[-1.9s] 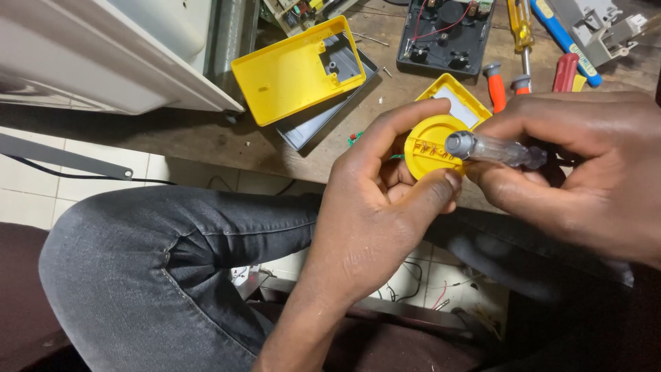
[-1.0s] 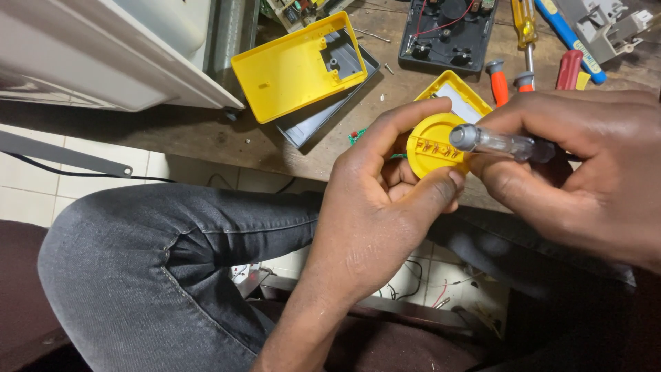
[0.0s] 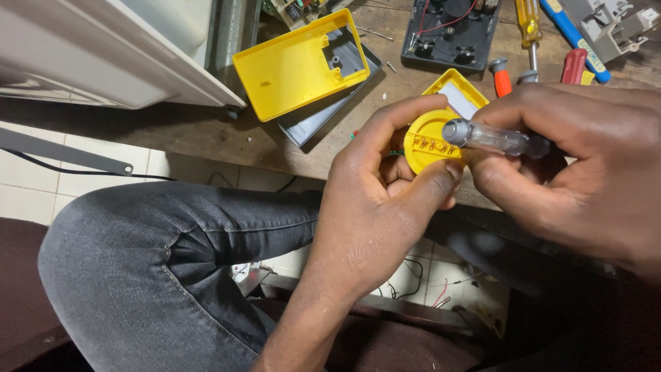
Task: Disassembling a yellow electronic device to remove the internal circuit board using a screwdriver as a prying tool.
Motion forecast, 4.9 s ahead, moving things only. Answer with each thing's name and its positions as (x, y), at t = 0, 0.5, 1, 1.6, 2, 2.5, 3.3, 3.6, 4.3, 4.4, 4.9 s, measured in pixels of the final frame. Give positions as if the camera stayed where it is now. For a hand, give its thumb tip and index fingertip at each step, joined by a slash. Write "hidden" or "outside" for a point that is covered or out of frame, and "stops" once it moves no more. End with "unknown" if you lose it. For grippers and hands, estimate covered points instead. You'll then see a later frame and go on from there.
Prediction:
round yellow dial with copper contacts: (437, 144) (436, 143) (438, 145) (432, 147) (439, 149) (444, 151) (459, 151) (465, 153) (465, 155) (466, 154) (470, 154)
clear-handled screwdriver: (502, 141) (502, 141) (501, 139) (498, 146) (498, 153) (505, 137) (524, 121) (531, 116) (535, 121) (537, 116) (557, 105)
left hand: (451, 168)/(450, 106) (455, 166)/(447, 106) (457, 170)/(452, 104) (464, 155)/(452, 109) (447, 169)/(455, 108) (463, 177)/(443, 114) (485, 193)/(445, 117) (500, 199)/(449, 121) (498, 202)/(452, 123) (499, 200)/(453, 121) (498, 202)/(470, 109)
right hand: (489, 150)/(470, 137) (489, 150)/(475, 122) (488, 144)/(476, 133) (492, 154)/(467, 134) (492, 155)/(471, 149) (483, 148)/(483, 135) (498, 132)/(494, 136) (499, 134)/(507, 148) (483, 143)/(495, 141) (486, 140)/(497, 141) (490, 146)/(515, 131)

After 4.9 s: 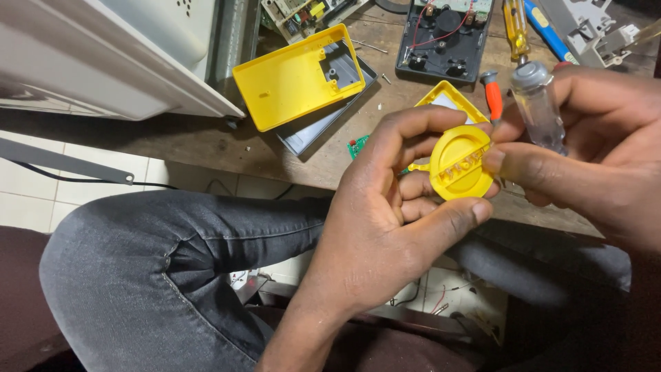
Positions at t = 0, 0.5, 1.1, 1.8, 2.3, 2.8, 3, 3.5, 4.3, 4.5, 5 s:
round yellow dial with copper contacts: (462, 163) (450, 162) (451, 168) (445, 159) (429, 152) (431, 154) (433, 154) (432, 156) (420, 150) stops
clear-handled screwdriver: (543, 117) (524, 132) (524, 142) (577, 111) (568, 113) (542, 115) (543, 114) (544, 114) (531, 121) stops
left hand: (487, 210)/(460, 121) (459, 194)/(462, 115) (455, 195)/(469, 120) (448, 184)/(458, 117) (440, 171)/(439, 109) (445, 171)/(439, 110) (449, 172)/(437, 115) (453, 172)/(430, 117) (444, 164)/(417, 120) stops
right hand: (481, 156)/(504, 141) (475, 169)/(483, 154) (478, 174)/(484, 171) (548, 117)/(502, 125) outside/(582, 72) (601, 80)/(562, 80) (600, 64)/(566, 78) (601, 89)/(555, 91) (566, 118)/(525, 123) (563, 119)/(529, 120) (559, 119)/(527, 118)

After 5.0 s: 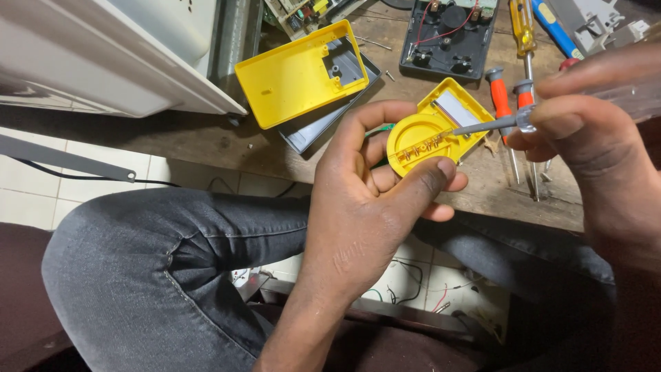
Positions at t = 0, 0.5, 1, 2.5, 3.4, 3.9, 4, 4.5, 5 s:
round yellow dial with copper contacts: (422, 148) (425, 149) (425, 150) (419, 146) (414, 145) (408, 138) (398, 131) (372, 94) (345, 57)
clear-handled screwdriver: (537, 118) (538, 122) (536, 123) (546, 112) (549, 114) (566, 103) (565, 97) (560, 37) (533, 62)
left hand: (445, 162)/(418, 117) (446, 167)/(421, 116) (445, 166)/(421, 115) (444, 160)/(414, 116) (429, 146)/(420, 106) (421, 143)/(415, 107) (411, 134)/(405, 103) (423, 103)/(445, 80) (352, 66)/(354, 23)
right hand: (566, 117)/(533, 116) (574, 113)/(536, 121) (574, 111)/(532, 122) (609, 103)/(561, 87) (607, 89)/(561, 93) (642, 66)/(577, 77) (639, 56)/(585, 71) (628, 64)/(605, 76) (578, 19)/(539, 40)

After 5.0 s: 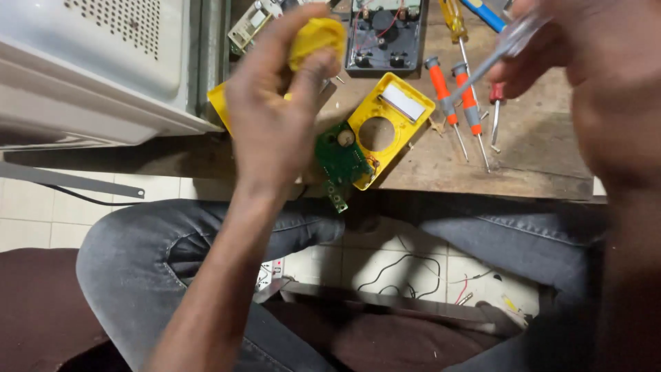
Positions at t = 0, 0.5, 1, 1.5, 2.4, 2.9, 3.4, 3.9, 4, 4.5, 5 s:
round yellow dial with copper contacts: (317, 46) (351, 126) (380, 130) (390, 130) (404, 145) (402, 150) (407, 154) (412, 156) stops
clear-handled screwdriver: (506, 45) (444, 115) (432, 124) (490, 90) (486, 119) (488, 129) (493, 131) (489, 137) (487, 137) (494, 134) (482, 140)
left hand: (325, 55)/(322, 13) (358, 125)/(360, 94) (388, 130)/(387, 95) (407, 161)/(393, 98) (441, 178)/(414, 102) (435, 181)/(408, 107) (434, 183)/(410, 110) (433, 183)/(419, 116) stops
right hand: outside/(512, 23) (438, 122)/(428, 125) (431, 139)/(439, 121) (448, 96)/(467, 111) (438, 127)/(443, 130) (441, 133)/(446, 130) (453, 136)/(449, 130) (446, 143)/(445, 136) (444, 142)/(444, 134) (462, 142)/(451, 131) (450, 143)/(446, 137)

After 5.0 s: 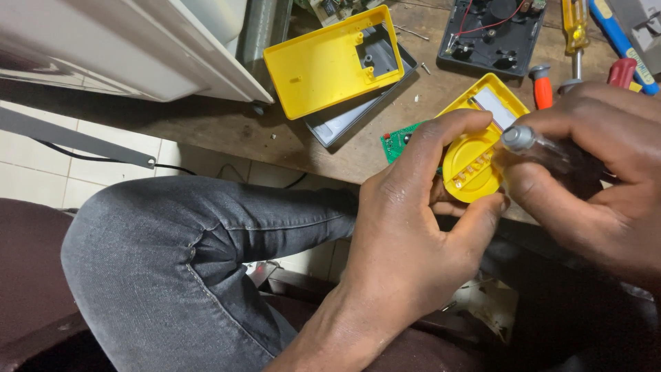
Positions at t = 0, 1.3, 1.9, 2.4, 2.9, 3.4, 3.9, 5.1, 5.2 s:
round yellow dial with copper contacts: (473, 167) (482, 170) (482, 170) (482, 169) (482, 167) (484, 167) (487, 169) (489, 163) (492, 161)
clear-handled screwdriver: (547, 154) (556, 155) (557, 157) (567, 160) (568, 160) (579, 151) (576, 150) (590, 143) (591, 139)
left hand: (497, 201)/(487, 122) (505, 205)/(494, 124) (509, 203)/(493, 123) (514, 207)/(498, 125) (517, 207)/(499, 122) (516, 207)/(498, 119) (517, 209)/(508, 123) (529, 208)/(514, 110) (530, 205)/(515, 110)
right hand: (509, 154)/(504, 147) (515, 155)/(513, 148) (525, 161)/(512, 146) (533, 168)/(512, 149) (534, 166)/(517, 145) (532, 160)/(527, 146) (518, 158)/(527, 140) (522, 175)/(527, 130) (522, 167)/(530, 128)

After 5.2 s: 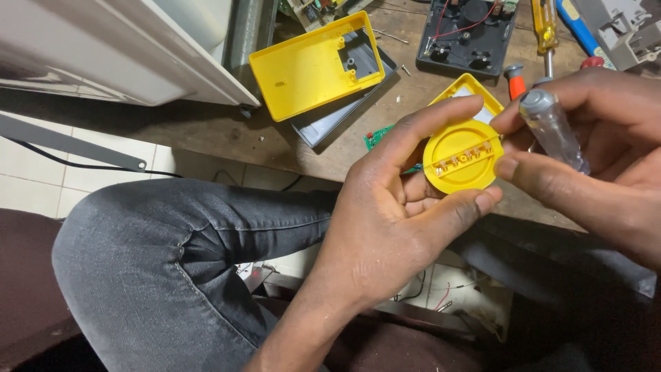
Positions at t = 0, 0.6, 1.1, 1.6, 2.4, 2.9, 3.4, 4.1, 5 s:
round yellow dial with copper contacts: (463, 157) (477, 157) (479, 157) (471, 154) (470, 157) (467, 159) (460, 156) (453, 152) (452, 149)
clear-handled screwdriver: (557, 134) (574, 119) (574, 116) (597, 151) (577, 130) (570, 130) (564, 128) (554, 125) (543, 121)
left hand: (498, 197)/(483, 109) (468, 192)/(497, 104) (476, 203)/(497, 102) (494, 201)/(479, 110) (489, 202)/(475, 116) (486, 204)/(468, 118) (481, 200)/(458, 115) (478, 194)/(448, 114) (479, 191)/(444, 110)
right hand: (496, 163)/(502, 126) (519, 150)/(525, 121) (521, 143)/(522, 118) (607, 155)/(577, 97) (620, 116)/(600, 75) (607, 117)/(596, 74) unknown

